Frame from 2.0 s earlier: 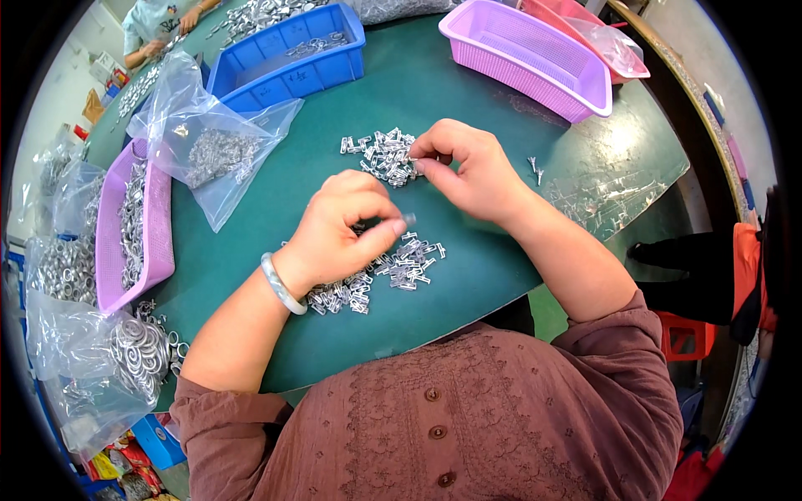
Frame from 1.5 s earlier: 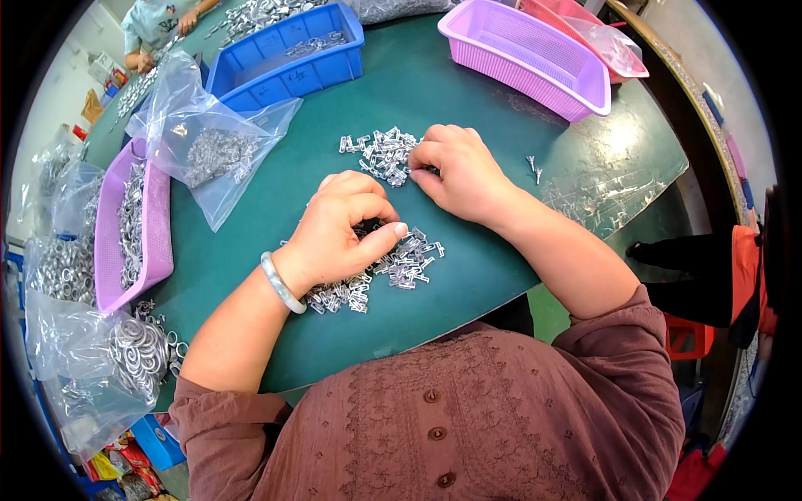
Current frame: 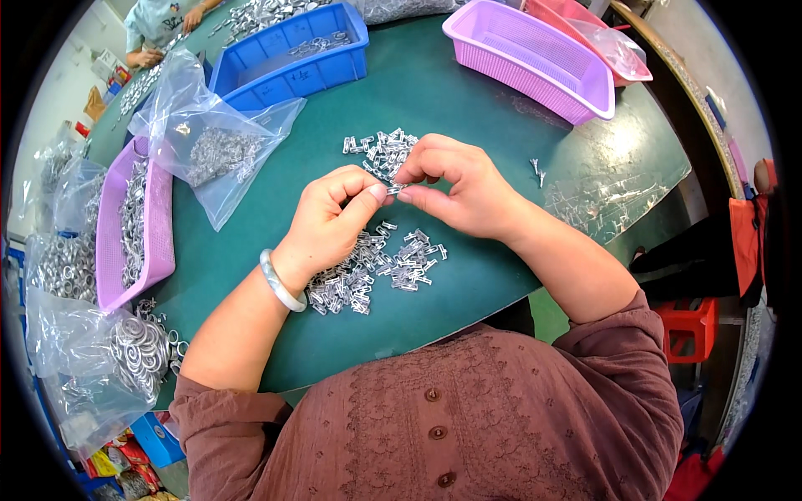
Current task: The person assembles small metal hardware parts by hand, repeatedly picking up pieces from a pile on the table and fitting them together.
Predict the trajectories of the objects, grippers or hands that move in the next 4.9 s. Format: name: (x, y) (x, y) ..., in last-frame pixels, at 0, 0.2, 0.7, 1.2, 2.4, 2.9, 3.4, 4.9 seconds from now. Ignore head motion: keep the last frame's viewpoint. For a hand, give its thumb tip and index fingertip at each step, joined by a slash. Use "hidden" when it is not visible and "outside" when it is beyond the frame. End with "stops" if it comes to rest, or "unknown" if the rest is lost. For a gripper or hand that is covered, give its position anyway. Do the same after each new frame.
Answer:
small silver metal clip: hidden hidden hidden hidden (406, 189) (396, 197) stops
left hand: (380, 192)/(385, 203) (380, 191)/(381, 199) (385, 195)/(383, 194) (388, 203)/(385, 197) (384, 209)/(382, 209) stops
right hand: (406, 195)/(406, 183) (407, 195)/(409, 186) (408, 195)/(410, 186) (413, 185)/(411, 177) (422, 192)/(420, 190) (410, 200)/(407, 193) (414, 201)/(407, 190) (407, 203)/(406, 196)

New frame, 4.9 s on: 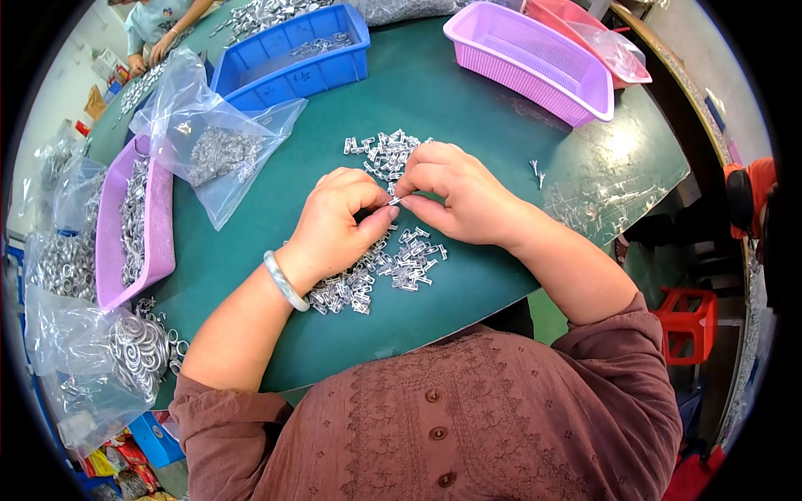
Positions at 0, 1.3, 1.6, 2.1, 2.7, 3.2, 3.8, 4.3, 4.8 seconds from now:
left hand: (388, 212)/(383, 207) (360, 191)/(361, 192) (367, 194)/(368, 194) (377, 209)/(386, 197) (377, 210)/(388, 198) (383, 210)/(383, 201) (380, 194)/(377, 188) stops
right hand: (408, 203)/(407, 196) (362, 90)/(359, 87) (405, 192)/(401, 186) (409, 195)/(408, 191) (411, 199)/(417, 195) (407, 197)/(407, 195) (404, 193)/(402, 185) stops

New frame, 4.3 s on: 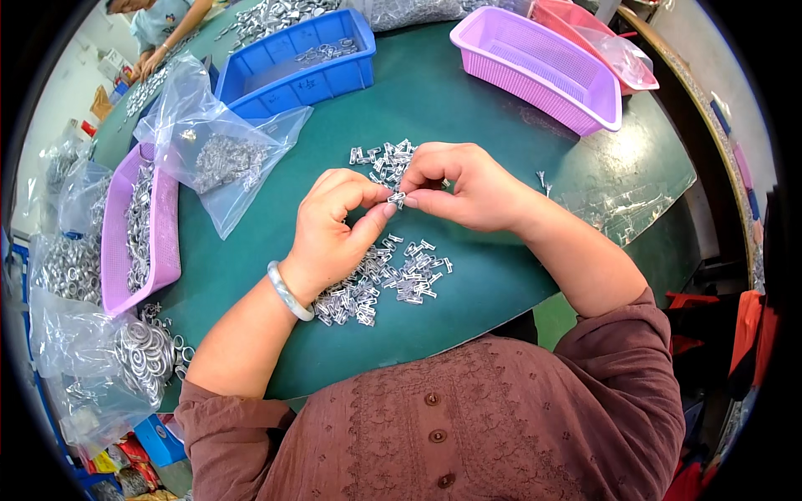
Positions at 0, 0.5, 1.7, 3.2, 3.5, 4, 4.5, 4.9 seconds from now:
left hand: (387, 208)/(384, 200) (386, 210)/(381, 203) (381, 206)/(376, 205) (374, 225)/(389, 222) (375, 208)/(376, 202) (385, 205)/(384, 198) (386, 212)/(384, 204) (387, 217)/(385, 212)

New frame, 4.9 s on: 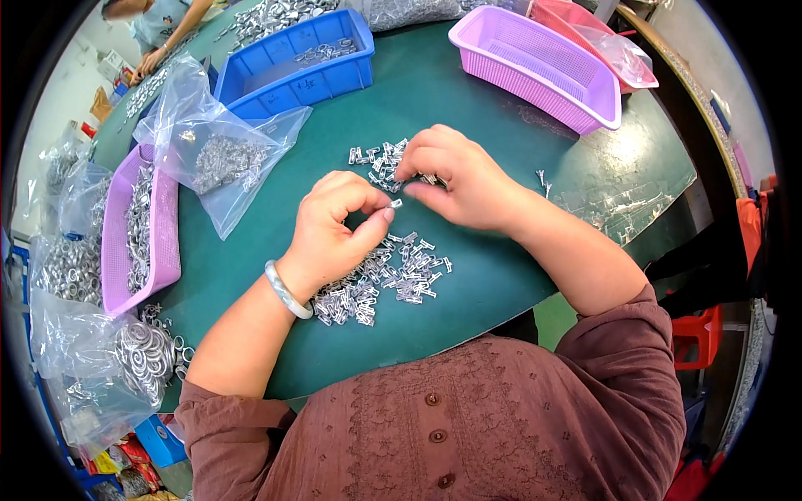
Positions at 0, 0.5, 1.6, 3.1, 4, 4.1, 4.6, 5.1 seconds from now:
small silver metal clip: hidden hidden hidden hidden (391, 194) (390, 194) (392, 197) (411, 234)
left hand: (387, 216)/(384, 212) (380, 216)/(379, 215) (380, 207)/(377, 209) (397, 237)/(393, 233) (389, 213)/(386, 208) (389, 212)/(385, 207) (385, 209)/(377, 202) (399, 240)/(394, 232)
right hand: (411, 193)/(406, 185) (412, 200)/(405, 195) (409, 200)/(407, 193) (414, 177)/(404, 171) (403, 191)/(398, 184) (402, 194)/(397, 185) (407, 201)/(400, 189) (413, 177)/(406, 174)

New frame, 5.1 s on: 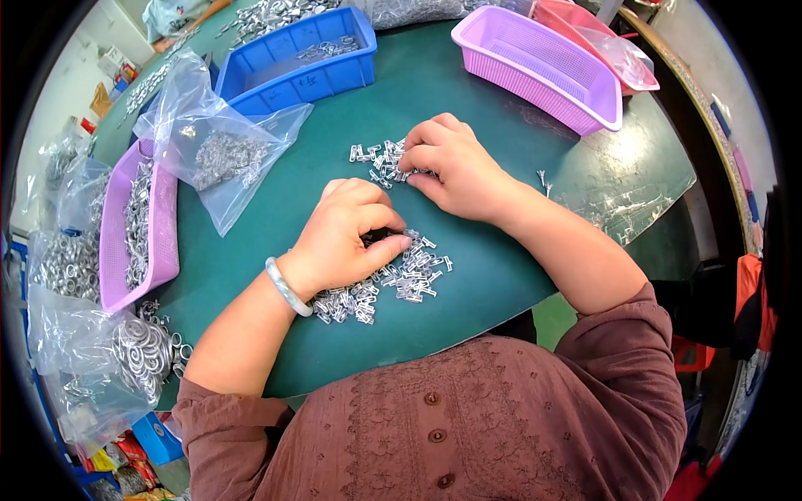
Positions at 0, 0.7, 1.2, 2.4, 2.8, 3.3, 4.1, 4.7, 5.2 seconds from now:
small silver metal clip: hidden hidden (396, 195) (336, 36) hidden hidden hidden hidden hidden
left hand: (399, 239)/(395, 230) (381, 210)/(376, 210) (378, 210)/(374, 207) (379, 203)/(375, 202) (374, 199)/(375, 197) (379, 204)/(377, 202) (387, 209)/(382, 204) (388, 213)/(383, 208) (403, 244)/(401, 231)
right hand: (413, 176)/(406, 173) (396, 189)/(393, 183) (400, 192)/(394, 188) (333, 37)/(347, 29) (413, 170)/(418, 162) (411, 197)/(415, 193) (408, 202)/(412, 195) (412, 205)/(410, 196) (425, 184)/(426, 178)

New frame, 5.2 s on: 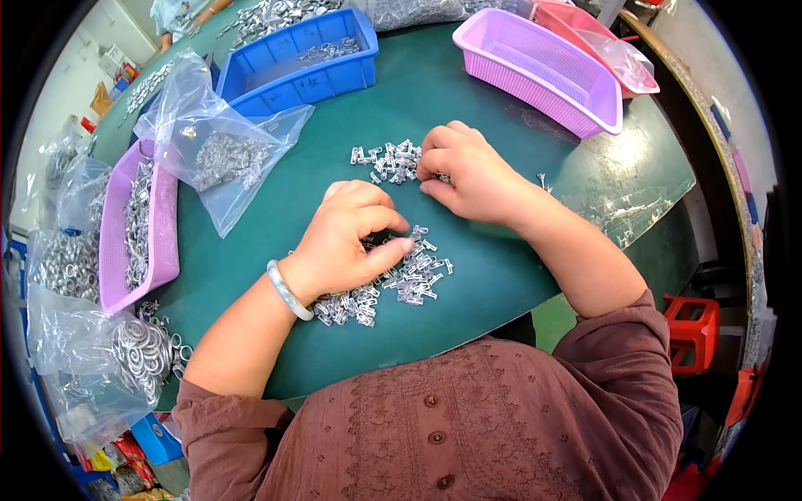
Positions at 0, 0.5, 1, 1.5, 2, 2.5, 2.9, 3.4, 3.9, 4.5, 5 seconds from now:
small silver metal clip: hidden (419, 196) (397, 201) (397, 203) (402, 205) (405, 219) (407, 228) hidden hidden hidden hidden
small silver metal clip: hidden hidden hidden hidden hidden hidden hidden (420, 192) (398, 203) stops
left hand: (403, 246)/(402, 234) (391, 224)/(390, 218) (390, 215)/(385, 211) (392, 217)/(387, 208) (390, 219)/(387, 211) (392, 227)/(390, 221) (400, 238)/(392, 232) (393, 228)/(386, 223) (392, 220)/(388, 212) stops
right hand: (425, 186)/(427, 181) (428, 192)/(428, 193) (416, 203)/(414, 193) (415, 206)/(413, 196) (418, 206)/(414, 197) (431, 169)/(429, 162) (433, 182)/(437, 182) (432, 189)/(431, 188) (413, 204)/(414, 198) (408, 204)/(413, 198) (414, 208)/(412, 198)

